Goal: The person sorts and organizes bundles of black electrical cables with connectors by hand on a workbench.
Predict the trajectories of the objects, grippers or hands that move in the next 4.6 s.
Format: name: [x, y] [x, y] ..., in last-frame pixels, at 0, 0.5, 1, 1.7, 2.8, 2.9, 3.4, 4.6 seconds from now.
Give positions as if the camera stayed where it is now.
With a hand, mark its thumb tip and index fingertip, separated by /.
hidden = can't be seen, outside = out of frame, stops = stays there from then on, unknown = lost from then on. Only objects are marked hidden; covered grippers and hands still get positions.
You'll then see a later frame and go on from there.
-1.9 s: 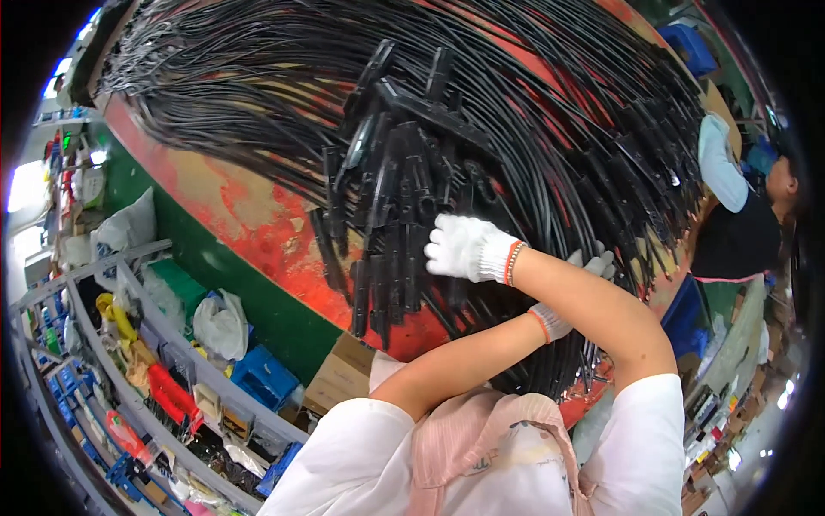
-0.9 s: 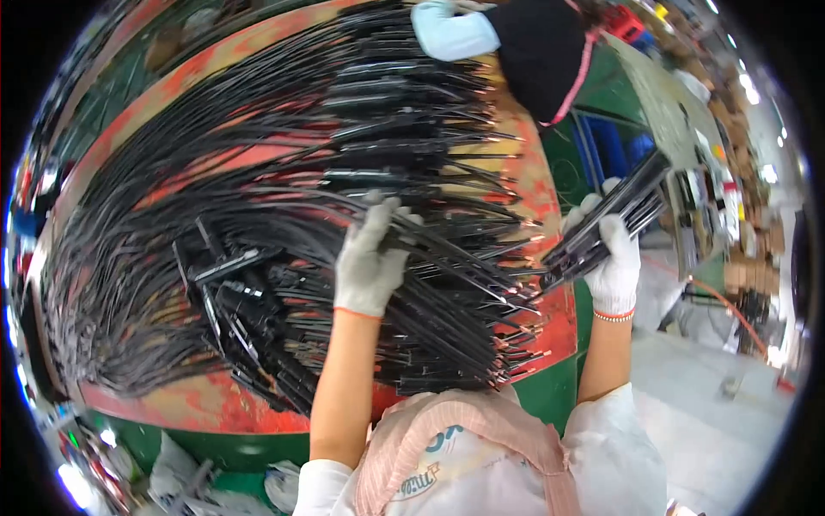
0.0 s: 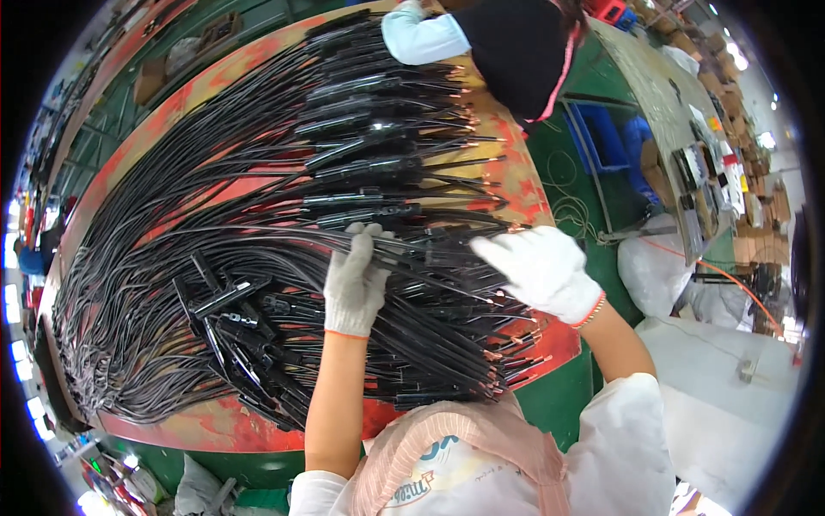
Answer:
bunch of black plastic handle sleeves: [462, 254] [350, 187] [582, 230] [450, 250] hidden hidden hidden hidden
bunch of black plastic handle sleeves: [247, 333] [247, 333] [247, 333] [247, 333] [247, 333] [247, 333] [275, 352] [594, 265]
small bunch of black cables: [387, 252] [370, 266] [384, 254] [381, 256] [417, 286] [400, 287] [442, 276] [425, 197]
left hand: [362, 238]/[361, 225] [366, 255]/[368, 239] [338, 248]/[342, 228] [355, 242]/[362, 230] [444, 285]/[441, 272] [442, 295]/[444, 276] [463, 284]/[462, 274] [368, 182]/[369, 166]
right hand: [506, 280]/[482, 244] [374, 196]/[362, 169] [575, 252]/[583, 216] [496, 263]/[481, 233] [286, 321]/[267, 312] [274, 347]/[254, 324] [286, 335]/[280, 332] [599, 277]/[602, 247]

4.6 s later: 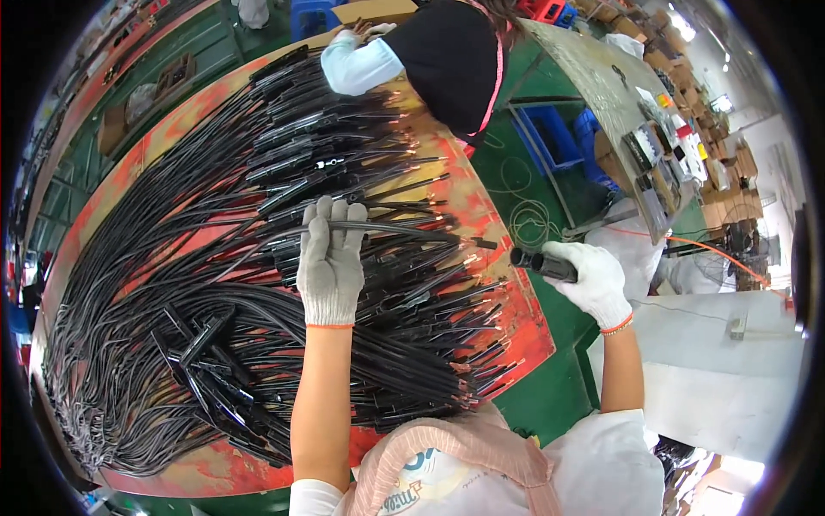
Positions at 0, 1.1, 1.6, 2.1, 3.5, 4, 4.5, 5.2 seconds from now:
bunch of black plastic handle sleeves: [544, 264] [360, 218] [311, 213] [309, 298] [302, 284] [332, 292] [324, 293] [351, 245]
small bunch of black cables: [367, 228] [268, 240] [257, 244] hidden hidden hidden hidden hidden
thick bundle of black cables: [380, 355] [380, 355] [319, 324] [360, 343] [387, 293] [407, 304] [351, 328] [342, 301]
left hand: [311, 222]/[312, 206] [234, 240]/[254, 225] [246, 297]/[259, 281] [322, 344]/[314, 336] [357, 302]/[361, 280] [402, 319]/[397, 339] [294, 315]/[302, 322] [294, 276]/[298, 263]
right hand: [551, 275]/[549, 246] [395, 225]/[370, 196] [335, 213]/[311, 197] [319, 321]/[330, 301] [315, 317]/[324, 269] [355, 325]/[355, 288] [346, 329]/[350, 303] [362, 278]/[363, 247]

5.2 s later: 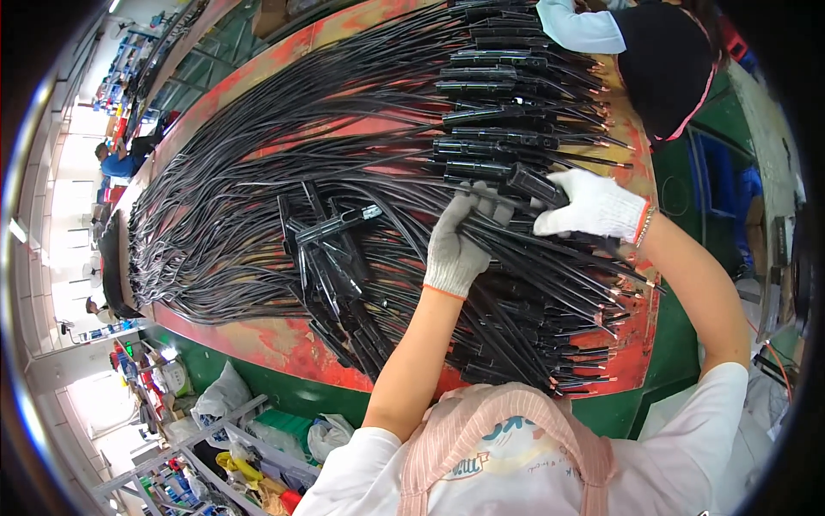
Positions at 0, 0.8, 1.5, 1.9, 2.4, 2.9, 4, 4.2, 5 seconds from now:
bunch of black plastic handle sleeves: [538, 188] [688, 239] [593, 230] [503, 158] hidden hidden hidden hidden hidden
bunch of black plastic handle sleeves: [338, 224] [338, 224] [338, 224] [338, 224] [331, 225] [323, 226] [668, 294] [643, 307] [640, 317]
thick bundle of black cables: [496, 239] [490, 234] [490, 236] [495, 239] [478, 242] [513, 238] [466, 270] stops
left hand: [464, 194]/[471, 184] [441, 178]/[450, 183] [454, 185]/[460, 190] [471, 206]/[473, 194] [497, 228]/[506, 217] [538, 251]/[540, 230] [441, 233]/[444, 220] [432, 227]/[440, 214] [425, 220]/[433, 209]
right hand: [539, 225]/[544, 196] [673, 253]/[693, 221] [610, 256]/[608, 219] [515, 176]/[507, 146] [358, 229]/[333, 204] [346, 242]/[341, 244] [644, 304]/[665, 275] [628, 324]/[643, 291] [643, 326]/[648, 300]

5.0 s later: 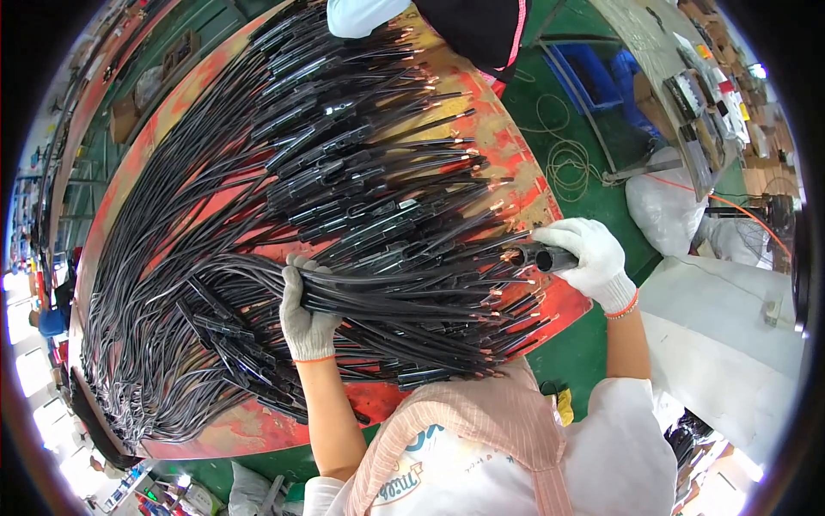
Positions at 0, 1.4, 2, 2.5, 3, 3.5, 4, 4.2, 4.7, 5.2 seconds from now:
bunch of black plastic handle sleeves: [541, 257] [448, 210] [524, 239] [564, 250] [562, 277] [549, 277] [454, 236] [485, 248] [483, 251] [354, 262]
left hand: [283, 272]/[287, 258] [297, 256]/[313, 261] [313, 263]/[313, 247] [288, 267]/[291, 249] [284, 257]/[291, 241] [291, 256]/[296, 241] [295, 258]/[297, 244] [307, 254]/[308, 249] [308, 269]/[306, 254] [315, 251]/[317, 244]
right hand: [550, 264]/[540, 237] [443, 232]/[444, 185] [527, 261]/[522, 214] [565, 266]/[564, 233] [559, 291]/[561, 260] [559, 291]/[557, 263] [491, 243]/[465, 211] [505, 271]/[488, 237] [476, 246]/[468, 234] [393, 261]/[363, 246]

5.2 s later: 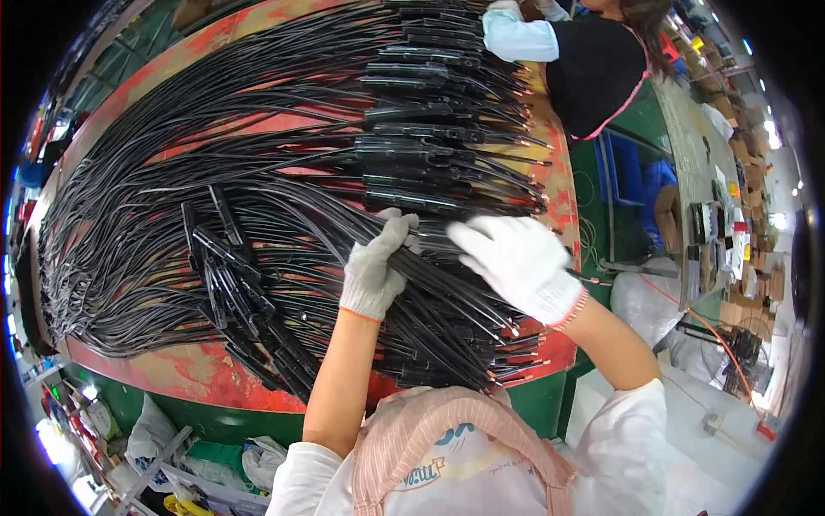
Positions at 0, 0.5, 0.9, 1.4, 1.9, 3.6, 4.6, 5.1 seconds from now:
bunch of black plastic handle sleeves: [229, 222] [229, 222] [235, 210] [222, 221] [218, 221] [435, 231] [578, 333] [495, 297]
thick bundle of black cables: [419, 271] [383, 246] [381, 222] [405, 229] [421, 255] [403, 294] [420, 298] [415, 291]
left hand: [395, 218]/[394, 213] [403, 230]/[409, 219] [438, 246]/[454, 222] [439, 266]/[455, 244] [390, 255]/[411, 233] [382, 260]/[384, 242] [373, 244]/[375, 221] [389, 240]/[384, 226]
right hand: [474, 260]/[460, 235] [372, 175]/[353, 156] [229, 246]/[220, 225] [218, 237]/[212, 218] [226, 255]/[219, 222] [475, 236]/[458, 214] [578, 347]/[590, 322] [516, 323]/[523, 291]

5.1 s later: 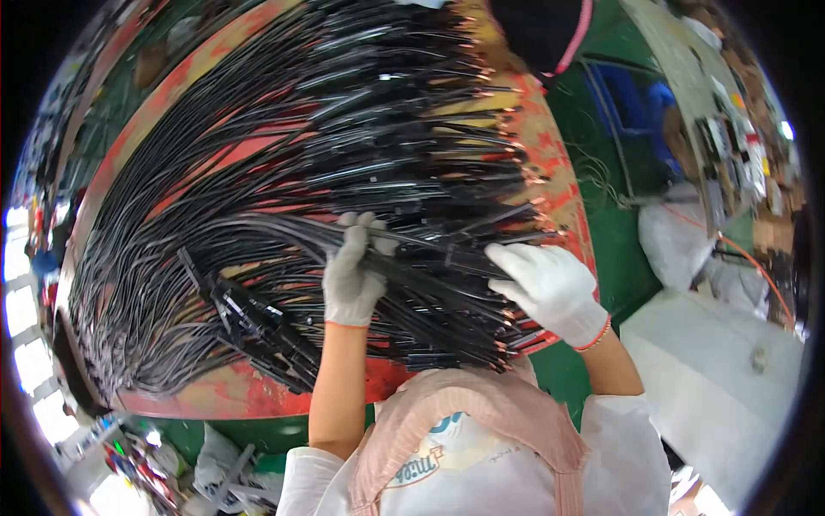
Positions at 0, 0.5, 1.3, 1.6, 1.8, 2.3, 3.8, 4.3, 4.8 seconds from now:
bunch of black plastic handle sleeves: [477, 262] [427, 230] [358, 177] hidden hidden hidden hidden hidden hidden
bunch of black plastic handle sleeves: [258, 320] [258, 320] [258, 320] [258, 320] [265, 300] [253, 193] [484, 239] [365, 164] [612, 233]
thick bundle of black cables: [393, 273] [382, 272] [362, 232] [397, 247] [382, 230] [386, 240] [389, 254] [382, 253] [376, 258]
left hand: [354, 231]/[349, 217] [338, 228]/[350, 213] [351, 208]/[362, 184] [400, 225]/[403, 209] [399, 215]/[408, 202] [393, 237]/[392, 211] [343, 222]/[337, 205] [343, 224]/[345, 205] [304, 216]/[313, 192]
right hand: [499, 287]/[496, 251] [451, 248]/[440, 210] [375, 172]/[356, 162] [276, 295]/[259, 295] [259, 321]/[259, 266] [266, 203]/[260, 160] [530, 253]/[502, 223] [373, 180]/[370, 150] [602, 253]/[610, 215]

